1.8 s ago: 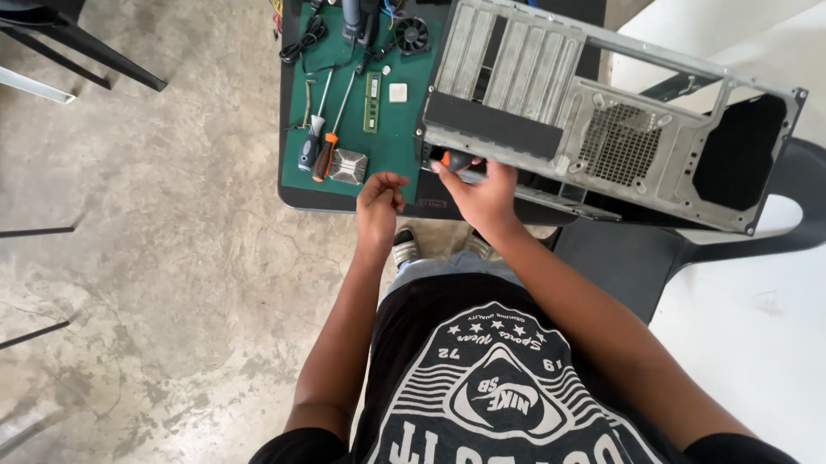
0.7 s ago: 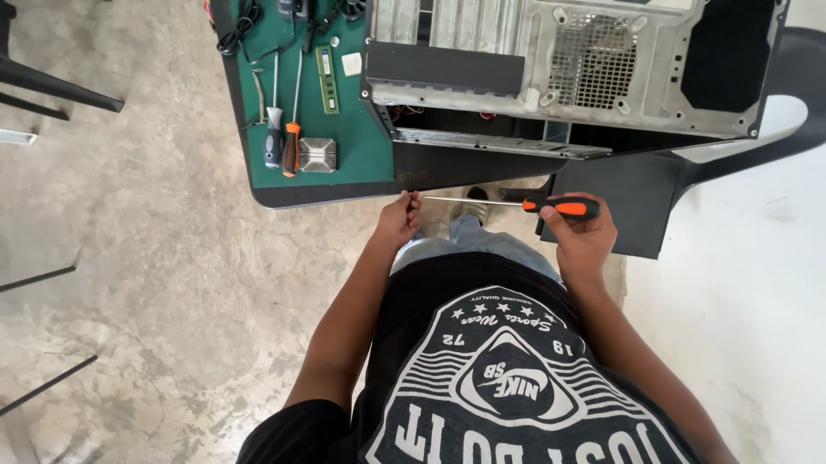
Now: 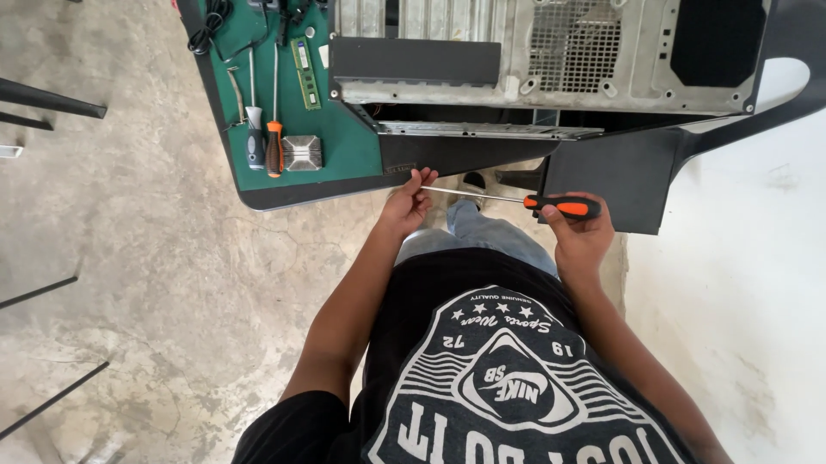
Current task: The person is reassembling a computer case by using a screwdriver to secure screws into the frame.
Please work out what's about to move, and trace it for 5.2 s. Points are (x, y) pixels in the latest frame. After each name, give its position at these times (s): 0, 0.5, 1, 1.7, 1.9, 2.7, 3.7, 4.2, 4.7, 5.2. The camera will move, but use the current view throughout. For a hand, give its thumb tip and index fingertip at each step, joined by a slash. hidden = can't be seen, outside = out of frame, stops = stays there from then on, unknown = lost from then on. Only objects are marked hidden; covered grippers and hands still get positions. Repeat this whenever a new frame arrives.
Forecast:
black and orange screwdriver: (545, 204) (547, 197) (546, 196) (529, 203) (528, 201) (596, 196) (569, 191) (561, 185) (559, 187) (559, 194)
left hand: (415, 171)/(428, 168) (419, 170)/(430, 166) (422, 171)/(430, 165) (402, 160)/(415, 152) (410, 158)/(419, 145) (502, 150)/(514, 144) (496, 151)/(505, 144) (492, 148)/(503, 144) (495, 149)/(504, 148) (467, 142)/(484, 140)
right hand: (545, 208)/(570, 197) (547, 201)/(573, 192) (545, 200)/(571, 190) (536, 199)/(546, 208) (536, 200)/(544, 209) (591, 203)/(625, 196) (560, 197)/(591, 187) (552, 193)/(584, 180) (552, 195)/(582, 183) (552, 202)/(584, 191)

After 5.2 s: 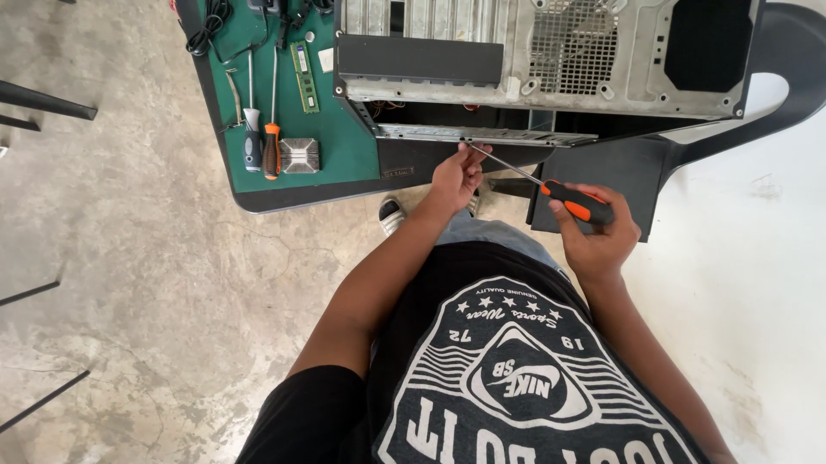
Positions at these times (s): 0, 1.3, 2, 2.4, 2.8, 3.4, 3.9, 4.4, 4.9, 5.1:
black and orange screwdriver: (559, 193) (575, 197) (590, 195) (583, 195) (577, 198) (566, 195) (558, 193) (552, 182) (544, 159) (539, 167)
left hand: (465, 146)/(482, 144) (457, 141)/(470, 141) (464, 146)/(476, 143) (465, 146)/(475, 145) (484, 148)/(492, 140) stops
right hand: (552, 201)/(583, 191) (569, 204)/(600, 196) (587, 200)/(616, 193) (580, 202)/(605, 195) (570, 204)/(600, 194) (562, 205)/(591, 194) (553, 202)/(582, 190) (544, 190)/(574, 178) (534, 163)/(562, 152) (528, 172)/(557, 162)

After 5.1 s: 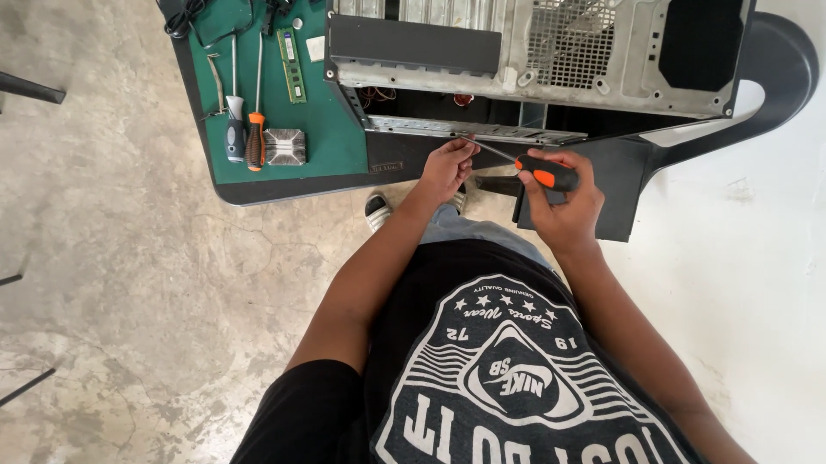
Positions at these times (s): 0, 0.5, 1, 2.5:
black and orange screwdriver: (532, 166) (535, 171) (538, 169) (497, 117)
left hand: (471, 145)/(473, 139) (476, 145)/(479, 138) (479, 145)/(480, 137) (477, 122)/(475, 119)
right hand: (521, 171)/(550, 161) (524, 177)/(553, 169) (530, 174)/(558, 164) (460, 133)/(476, 114)

